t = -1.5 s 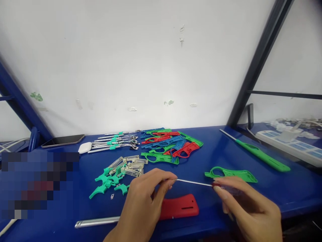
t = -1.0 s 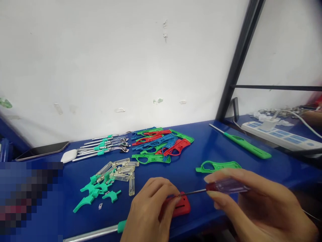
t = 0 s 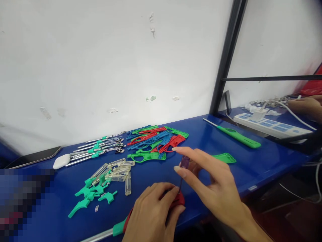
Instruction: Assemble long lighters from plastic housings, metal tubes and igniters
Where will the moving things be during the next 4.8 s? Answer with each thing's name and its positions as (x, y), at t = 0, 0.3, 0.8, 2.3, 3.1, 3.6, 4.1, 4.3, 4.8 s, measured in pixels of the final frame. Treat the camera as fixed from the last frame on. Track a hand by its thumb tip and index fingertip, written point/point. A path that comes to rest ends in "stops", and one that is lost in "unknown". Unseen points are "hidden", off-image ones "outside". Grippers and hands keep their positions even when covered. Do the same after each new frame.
screwdriver with purple handle: (183, 169) (181, 169) (176, 176) (167, 170) (170, 176) (169, 178) (172, 174) stops
assembled red long lighter: (141, 216) (140, 218) (137, 213) stops
left hand: (175, 204)/(181, 194) (177, 204)/(183, 196) (172, 196)/(177, 187) stops
right hand: (178, 169)/(173, 152) (176, 172)/(168, 156) (178, 171)/(168, 163) (169, 169)/(152, 159) (169, 172)/(155, 165) (173, 171)/(155, 168) (172, 170)/(164, 167) (176, 167)/(161, 164) (173, 170)/(163, 169)

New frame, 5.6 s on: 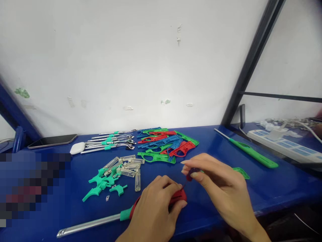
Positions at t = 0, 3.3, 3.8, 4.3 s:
screwdriver with purple handle: (190, 176) hidden (184, 184) (184, 184)
assembled red long lighter: (143, 207) (218, 144) stops
green housing half: (236, 172) hidden (199, 160) (200, 161)

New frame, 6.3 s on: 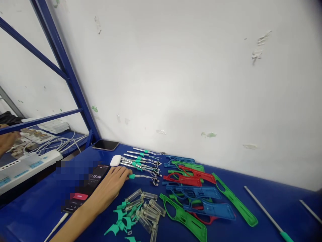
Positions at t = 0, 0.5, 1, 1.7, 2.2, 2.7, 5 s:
metal tube with teal collar and wires: (132, 177) (124, 207) outside outside outside outside outside
left hand: (130, 180)/(131, 175) (116, 209)/(122, 201) outside outside outside outside outside

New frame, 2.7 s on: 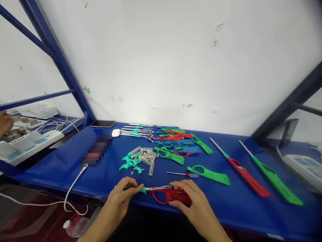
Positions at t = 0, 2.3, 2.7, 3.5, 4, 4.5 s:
metal tube with teal collar and wires: (143, 190) (150, 189) stops
left hand: (135, 189)/(145, 187) (154, 188)/(153, 178) stops

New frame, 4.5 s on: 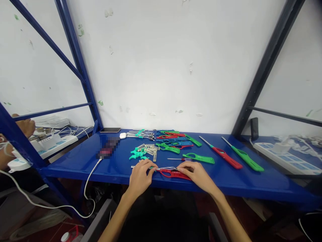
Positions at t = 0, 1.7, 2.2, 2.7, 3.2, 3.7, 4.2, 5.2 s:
red housing half: (175, 174) hidden hidden hidden (173, 165) (175, 169) (175, 166) (175, 169)
teal plastic trigger: (144, 158) (144, 158) (148, 157) (167, 169) (170, 171) (171, 174) stops
left hand: (158, 168)/(157, 163) (148, 168)/(153, 161) (144, 154)/(146, 155) (156, 165)/(165, 167) (158, 167)/(167, 168) (160, 169)/(168, 169) stops

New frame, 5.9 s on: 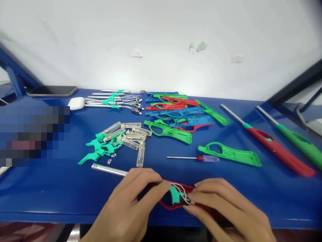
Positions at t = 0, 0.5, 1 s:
right hand: (191, 199)/(190, 201) (199, 204)/(190, 201) (200, 206)/(188, 200)

